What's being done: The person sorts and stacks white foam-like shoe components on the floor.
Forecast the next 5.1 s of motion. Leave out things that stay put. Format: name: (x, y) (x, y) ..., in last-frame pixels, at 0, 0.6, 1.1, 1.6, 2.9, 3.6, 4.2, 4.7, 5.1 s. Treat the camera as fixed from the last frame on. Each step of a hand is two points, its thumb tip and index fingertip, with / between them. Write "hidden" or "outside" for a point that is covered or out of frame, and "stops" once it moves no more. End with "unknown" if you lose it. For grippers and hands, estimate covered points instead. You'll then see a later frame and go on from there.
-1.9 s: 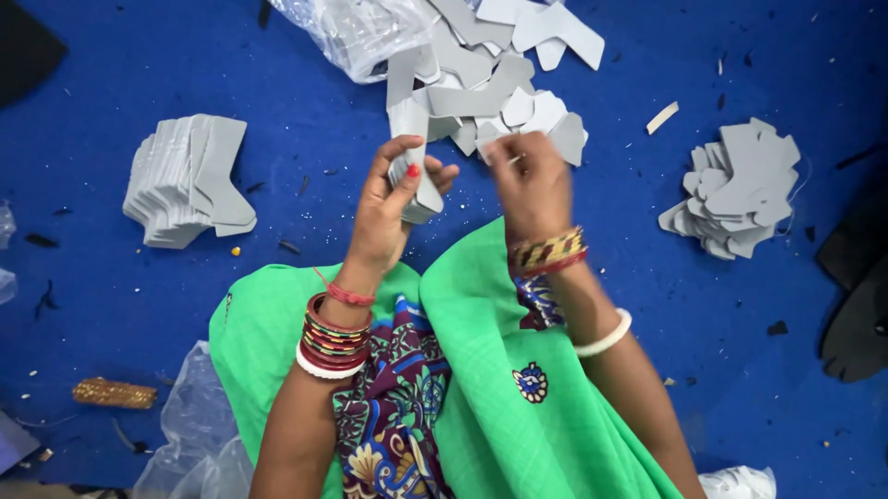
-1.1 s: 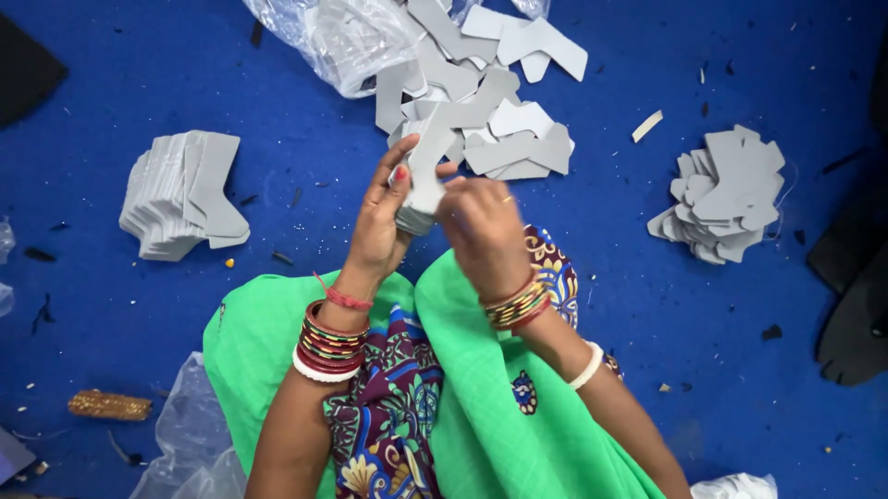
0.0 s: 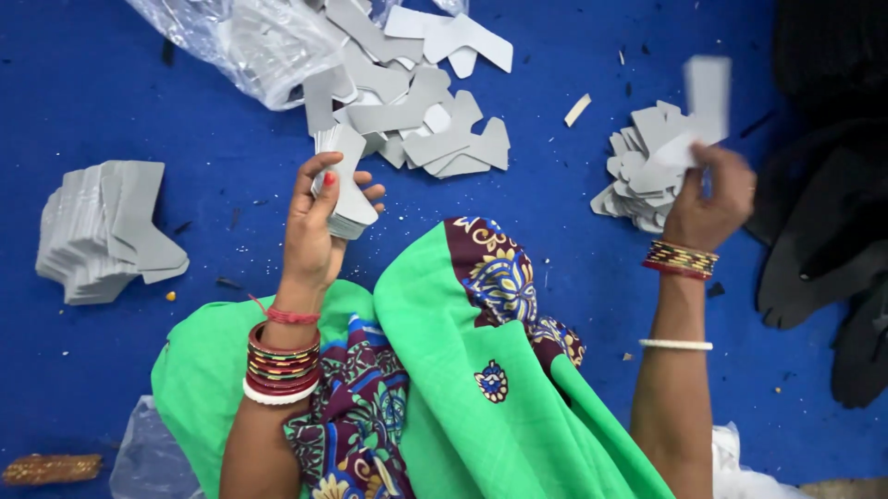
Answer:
stack of grey foam pieces: (346, 180) (334, 182) (340, 183) (351, 177) (365, 198) (353, 186) stops
grey angled foam piece: (697, 128) (653, 152) (653, 152) (653, 152) (653, 152) (653, 152) (653, 152) hidden hidden
grey angled foam piece: (447, 134) (447, 134) (441, 137) (379, 137) (367, 191) hidden hidden hidden hidden
grey angled foam piece: hidden hidden hidden hidden hidden (501, 146) (530, 145) (657, 152) (645, 140)
left hand: (328, 175)/(337, 156) (323, 175)/(332, 156) (333, 178)/(341, 159) (348, 180)/(352, 155) (347, 195)/(355, 170) (343, 182)/(351, 162) (346, 182)/(350, 159) stops
right hand: (694, 166)/(694, 150) (497, 159)/(500, 137) (472, 128)/(454, 108) (402, 167)/(401, 161) (391, 196)/(371, 181) (503, 174)/(514, 150) (529, 191)/(537, 192) (590, 164)/(602, 158) (622, 172)/(651, 159)

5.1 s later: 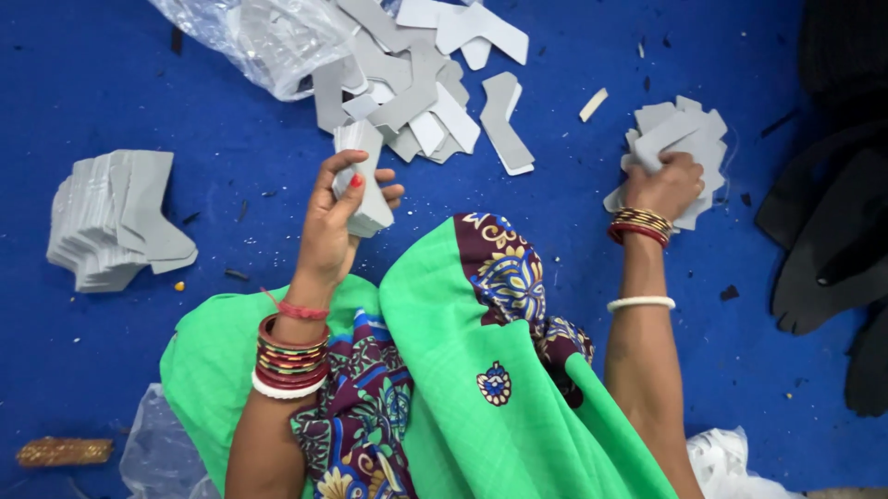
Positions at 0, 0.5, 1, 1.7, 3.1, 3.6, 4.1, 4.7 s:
stack of grey foam pieces: (362, 179) (366, 185) (348, 173) (376, 181) (369, 183) (338, 182) (305, 181) (305, 183)
grey angled foam piece: (663, 139) (375, 158) (350, 169) hidden hidden hidden hidden hidden
grey angled foam piece: (499, 122) (499, 122) (494, 106) (547, 172) (654, 161) stops
pale angled foam piece: hidden hidden hidden (490, 143) (495, 140) (346, 159) (315, 175) hidden
grey angled foam piece: (416, 93) (416, 93) (416, 93) (416, 93) (416, 93) (416, 93) (412, 124) (407, 155)
left hand: (359, 178)/(363, 156) (366, 182)/(362, 149) (337, 175)/(341, 158) (375, 183)/(379, 163) (371, 187)/(375, 163) (319, 181)/(322, 141) (288, 174)/(292, 144) (299, 173)/(298, 147)
right hand: (638, 172)/(669, 159) (409, 182)/(402, 172) (475, 129)/(497, 118) (571, 181)/(555, 165) (498, 113)/(505, 105) (383, 220)/(381, 214) (375, 115)/(377, 68) (415, 195)/(423, 154)

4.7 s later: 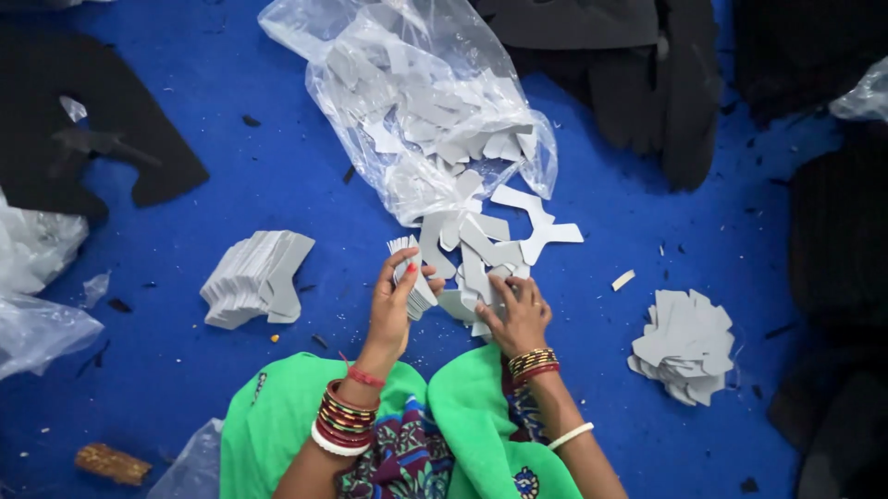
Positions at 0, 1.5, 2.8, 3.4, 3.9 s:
stack of grey foam pieces: (412, 276) (448, 276) (429, 268) (418, 267) (417, 267)
grey angled foam piece: (479, 277) (461, 269) hidden hidden hidden
pale angled foam piece: hidden hidden (489, 225) (499, 235) (503, 261)
left hand: (412, 268)/(415, 251) (447, 288)/(453, 265) (429, 273)/(431, 253) (410, 262)/(417, 248) (411, 262)/(416, 249)
right hand: (480, 307)/(493, 278) (476, 298)/(475, 288) (450, 278)/(455, 267) (506, 249)/(511, 245) (483, 294)/(497, 282)

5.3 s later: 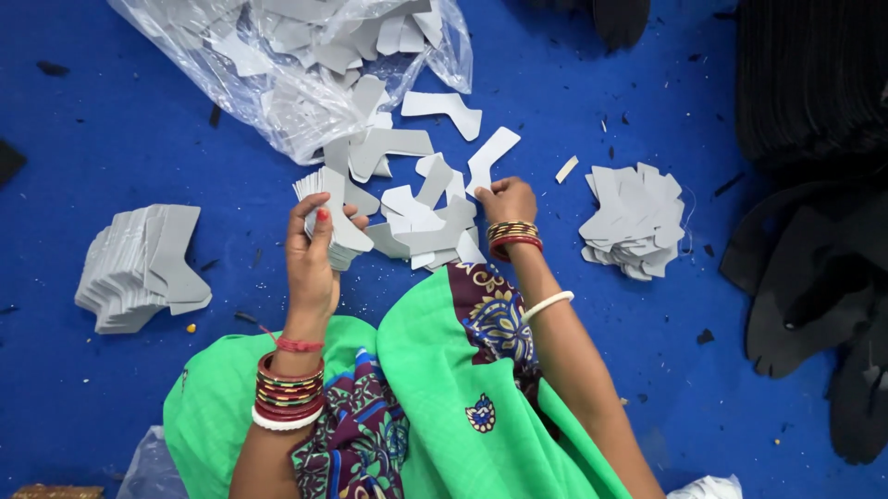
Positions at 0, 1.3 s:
right hand: (476, 190)/(491, 190) (457, 148)/(447, 131)

